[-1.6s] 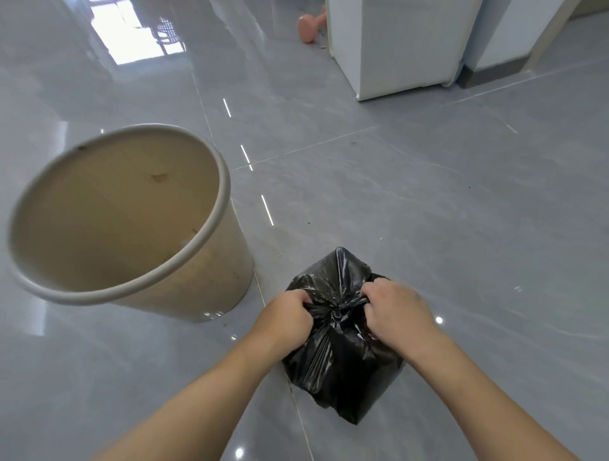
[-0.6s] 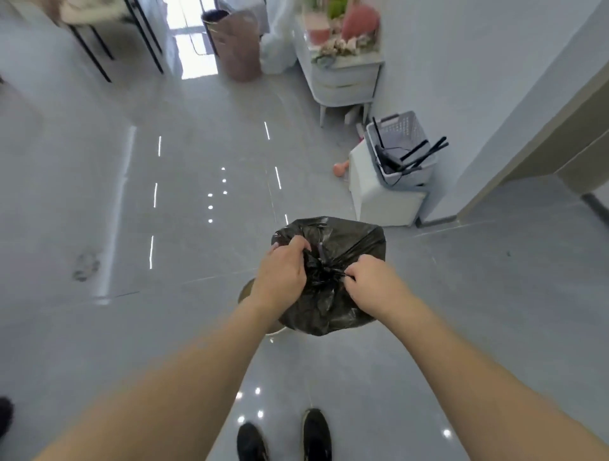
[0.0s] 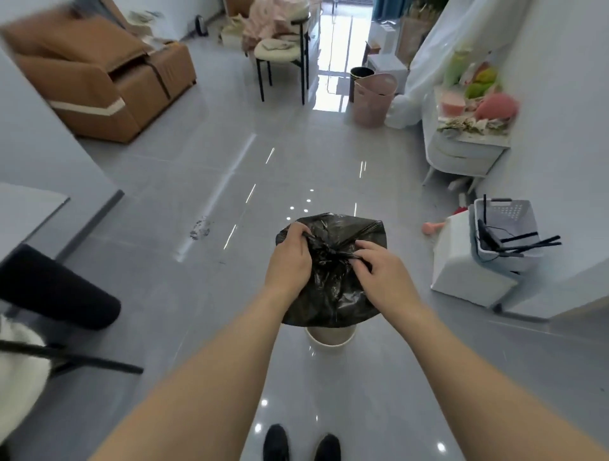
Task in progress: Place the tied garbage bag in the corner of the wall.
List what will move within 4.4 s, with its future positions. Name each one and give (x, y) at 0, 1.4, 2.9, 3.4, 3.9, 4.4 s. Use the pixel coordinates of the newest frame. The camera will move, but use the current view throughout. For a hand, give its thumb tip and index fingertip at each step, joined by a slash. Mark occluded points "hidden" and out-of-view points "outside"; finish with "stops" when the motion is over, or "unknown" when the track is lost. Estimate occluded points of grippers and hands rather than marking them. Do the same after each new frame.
black garbage bag: (332, 270) hidden hidden hidden hidden outside

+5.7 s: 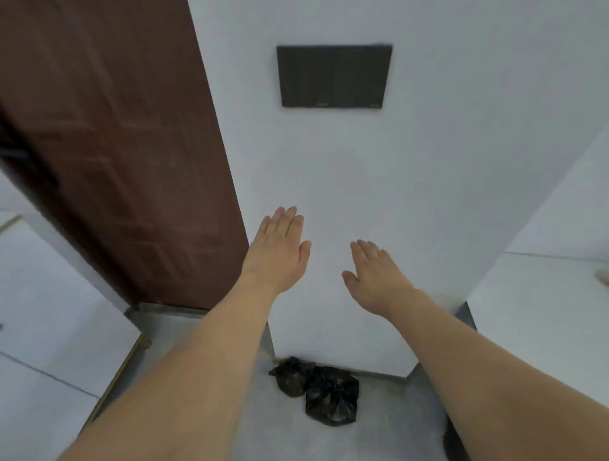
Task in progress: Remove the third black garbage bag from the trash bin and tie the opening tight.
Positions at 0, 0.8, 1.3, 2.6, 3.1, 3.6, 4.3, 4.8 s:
left hand: (306, 239)/(296, 211) (166, 250)/(148, 229) outside unknown
right hand: (346, 267)/(355, 239) (236, 257)/(236, 226) outside unknown

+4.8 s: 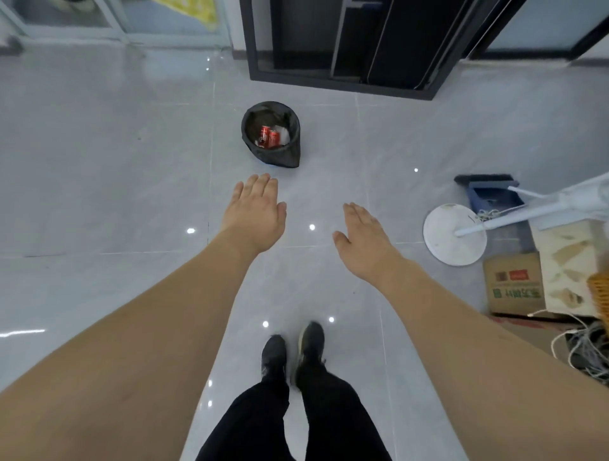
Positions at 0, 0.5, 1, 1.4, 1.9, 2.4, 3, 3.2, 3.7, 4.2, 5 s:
black garbage bag with red cans: (271, 134) (271, 134) (271, 134) (271, 134) (273, 135) (271, 134) (270, 132) (269, 132) (268, 132) (269, 127) (299, 99)
left hand: (280, 201)/(270, 177) (267, 109)/(258, 94) (241, 87)/(237, 79) (235, 124)/(234, 129) (244, 134)/(253, 141) (239, 140)/(243, 138) (240, 133)/(243, 132) (239, 133)/(242, 133) (240, 119)/(239, 120) (241, 105)/(247, 103) (275, 69)/(274, 78)
right hand: (338, 230)/(348, 203) (315, 131)/(322, 115) (283, 98)/(291, 93) (303, 141)/(305, 147) (301, 155)/(301, 168) (295, 155)/(291, 158) (295, 143)/(291, 146) (292, 144)/(289, 145) (295, 137)/(290, 138) (302, 109)/(294, 109) (331, 85)/(329, 97)

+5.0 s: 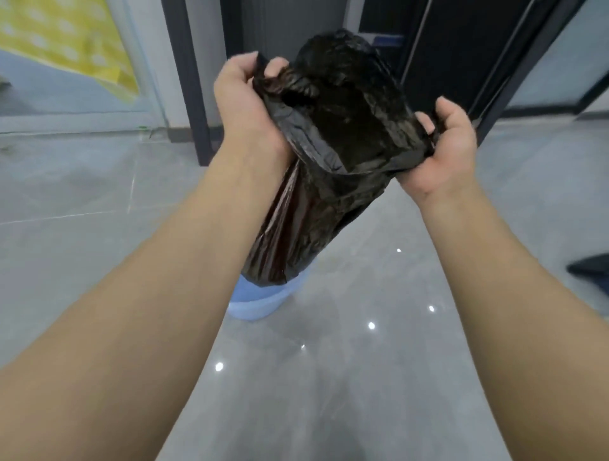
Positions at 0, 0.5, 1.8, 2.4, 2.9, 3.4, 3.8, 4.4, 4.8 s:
black garbage bag with red cans: (328, 157) (421, 219) (421, 336) (401, 353) (398, 340) (409, 333) (430, 346) (445, 345) (439, 339)
left hand: (267, 60)/(268, 80) (382, 131)/(378, 149) (419, 315)/(412, 313) (329, 329)/(326, 315) (337, 302)/(342, 288) (351, 317)/(351, 293) (366, 307)/(373, 313) (374, 347)/(376, 350) (395, 376)/(397, 369)
right hand: (430, 100)/(434, 130) (480, 163)/(486, 181) (451, 342)/(461, 300) (419, 407)/(430, 434) (409, 377)/(418, 397) (446, 345)/(460, 354) (452, 349)/(476, 376) (483, 357)/(472, 342) (472, 328)/(458, 317)

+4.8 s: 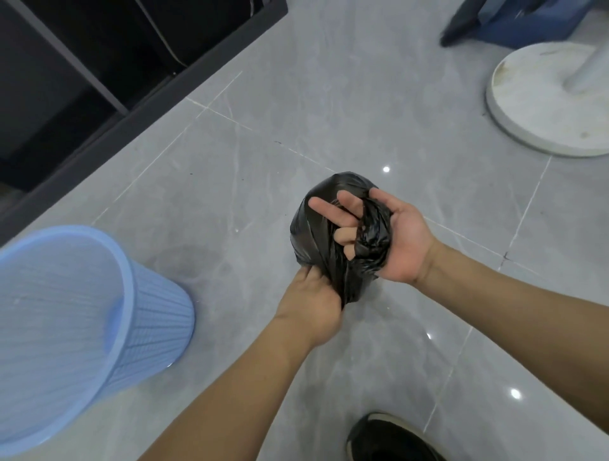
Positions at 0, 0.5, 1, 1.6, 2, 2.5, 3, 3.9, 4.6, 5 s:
black garbage bag with red cans: (335, 238) (329, 238) (327, 240) (302, 274) (308, 286) (279, 271) (287, 284) (278, 273) (285, 282) (300, 272)
left hand: (336, 298)/(338, 285) (331, 310)/(331, 303) (267, 270)/(255, 277) (260, 216)/(268, 223) (268, 241)/(280, 246) (246, 247)/(256, 255) (263, 238)/(275, 242) (254, 221)/(264, 228) (266, 249)/(271, 241) (270, 240)/(281, 229)
right hand: (364, 194)/(332, 199) (342, 189)/(299, 201) (328, 229)/(297, 221) (288, 279)/(314, 283) (301, 287)/(305, 286) (294, 267)/(305, 265) (302, 252)/(307, 250) (291, 247)/(292, 246) (294, 250)/(295, 256) (303, 244)/(304, 247)

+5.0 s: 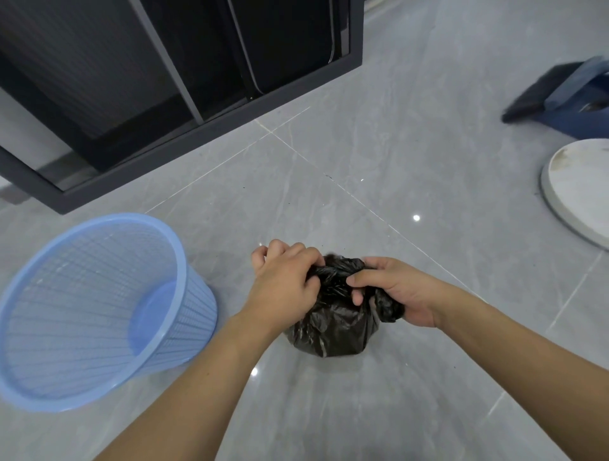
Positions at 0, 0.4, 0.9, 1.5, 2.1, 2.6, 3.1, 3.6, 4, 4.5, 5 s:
black garbage bag with red cans: (335, 308) (336, 306) (335, 304) (338, 303) (345, 303) (345, 304) (325, 304) (340, 299) (337, 308) (333, 340) (341, 342)
left hand: (313, 271)/(325, 262) (310, 266)/(337, 251) (305, 266)/(327, 268) (345, 306)/(335, 300) (342, 308)/(328, 284) (329, 281)/(330, 292) (262, 292)/(254, 318) (310, 307)/(293, 319) (320, 301)/(313, 309) (289, 271)/(293, 280) (306, 297)/(293, 272)
right hand: (345, 283)/(345, 286) (345, 278)/(350, 293) (341, 277)/(339, 283) (340, 271)/(333, 282) (360, 269)/(352, 271) (363, 253)/(350, 256) (352, 273)/(381, 291) (371, 253)/(371, 267) (333, 299)/(328, 313) (331, 317)/(330, 308) (337, 302)/(330, 294)

